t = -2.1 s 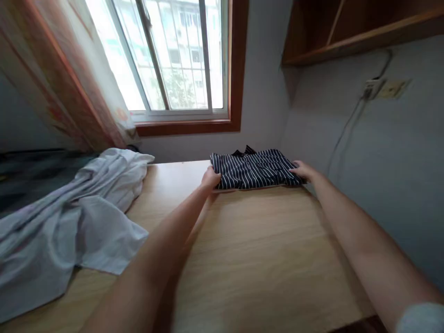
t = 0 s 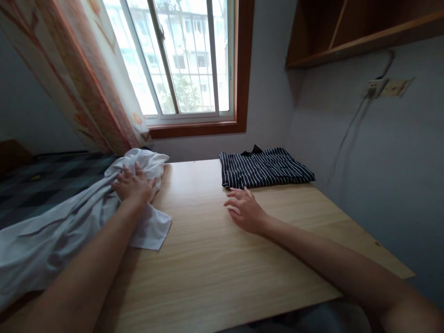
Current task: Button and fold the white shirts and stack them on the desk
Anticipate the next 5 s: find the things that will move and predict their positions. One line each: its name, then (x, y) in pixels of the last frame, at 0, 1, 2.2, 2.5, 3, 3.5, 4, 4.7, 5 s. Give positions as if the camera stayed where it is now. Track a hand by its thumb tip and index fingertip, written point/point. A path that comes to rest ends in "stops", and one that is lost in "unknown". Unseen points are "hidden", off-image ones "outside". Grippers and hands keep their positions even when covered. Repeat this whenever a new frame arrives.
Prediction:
white button-up shirt: (111, 211) (127, 202) (241, 219) (248, 230) (246, 258) (243, 254) (243, 248) (245, 254) (245, 256)
left hand: (152, 176)/(134, 165) (143, 149)/(142, 146) (199, 209)/(200, 199) (212, 222)/(212, 218) (196, 223)/(192, 226) unknown
right hand: (231, 209)/(225, 207) (229, 216)/(221, 216) (285, 164)/(282, 160) (292, 185)/(290, 185) (242, 213)/(238, 215) (260, 186)/(259, 176) (286, 172)/(280, 167) (265, 182)/(272, 193) (255, 204)/(252, 198)

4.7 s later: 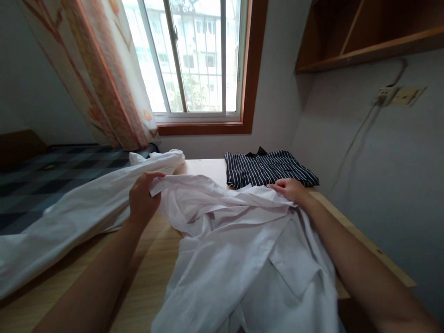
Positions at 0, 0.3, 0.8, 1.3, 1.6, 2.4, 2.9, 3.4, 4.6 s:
white button-up shirt: (246, 252) (246, 254) (246, 253) (246, 252) (244, 243) (245, 253) stops
left hand: (158, 186)/(163, 177) (160, 187)/(165, 178) (168, 189)/(168, 182) (171, 190)/(170, 184) (164, 189)/(163, 185) (174, 206)/(177, 210) (186, 189)/(182, 202) (199, 194)/(196, 197) (188, 197)/(179, 207)
right hand: (269, 183)/(275, 194) (257, 204)/(255, 198) (262, 190)/(267, 201) (259, 200)/(265, 198) (275, 180)/(276, 181) (284, 178)/(277, 172) (256, 195)/(252, 193) (254, 199)/(253, 199) (265, 179)/(272, 185)

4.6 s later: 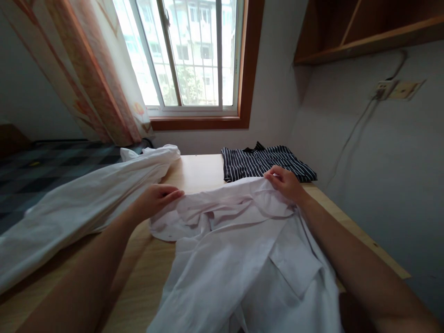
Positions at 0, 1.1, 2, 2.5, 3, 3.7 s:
white button-up shirt: (244, 250) (243, 253) (243, 256) (230, 275) (232, 271) (253, 258)
left hand: (183, 195)/(174, 205) (174, 185)/(172, 195) (172, 192)/(173, 190) (202, 197)/(202, 190) (225, 228)/(223, 201) (231, 216)/(222, 183)
right hand: (264, 175)/(270, 181) (265, 181)/(270, 187) (265, 203)/(272, 204) (229, 228)/(225, 228) (237, 210)/(228, 201) (257, 169)/(264, 171)

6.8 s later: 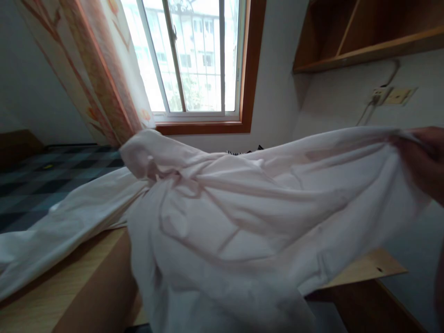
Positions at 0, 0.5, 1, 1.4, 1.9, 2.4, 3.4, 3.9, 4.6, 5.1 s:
white button-up shirt: hidden (259, 237) (241, 256) (242, 255) (244, 255) (242, 250) stops

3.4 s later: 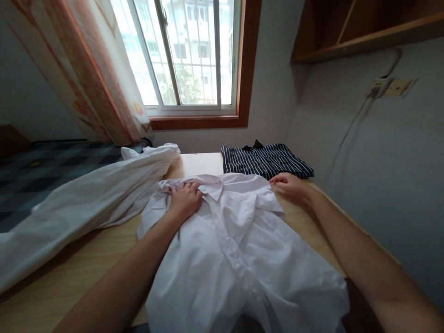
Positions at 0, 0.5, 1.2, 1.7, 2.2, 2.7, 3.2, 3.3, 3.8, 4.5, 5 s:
left hand: (199, 190)/(199, 187) (217, 203)/(217, 187) (216, 207)/(217, 185) (218, 208)/(220, 190) (218, 207)/(217, 195) (218, 208)/(218, 195) (218, 208)/(219, 195) (219, 208)/(219, 196) (186, 191)/(184, 183) (196, 196)/(198, 190) (201, 195)/(197, 191)
right hand: (272, 184)/(268, 184) (259, 197)/(254, 191) (279, 173)/(277, 176) (291, 174)/(295, 183) (300, 194)/(297, 190) (323, 154)/(328, 157) (302, 166)/(301, 165) (279, 174)/(278, 170) (262, 181)/(262, 185) (280, 178)/(276, 175) (253, 189)/(252, 191)

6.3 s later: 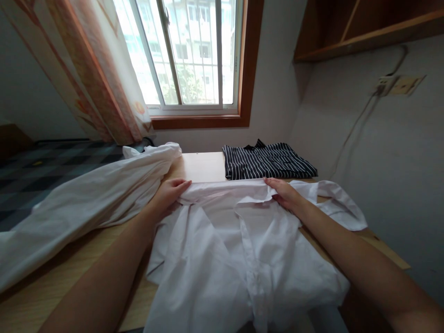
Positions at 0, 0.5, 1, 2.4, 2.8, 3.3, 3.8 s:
white button-up shirt: (243, 248) (243, 248) (242, 249) (242, 250) (243, 250) (236, 235) (240, 241)
right hand: (262, 179)/(262, 182) (265, 179)/(265, 175) (266, 186)/(262, 185) (264, 181)/(263, 186) (263, 185)/(257, 185) (254, 138)/(250, 135) (239, 156)/(238, 142)

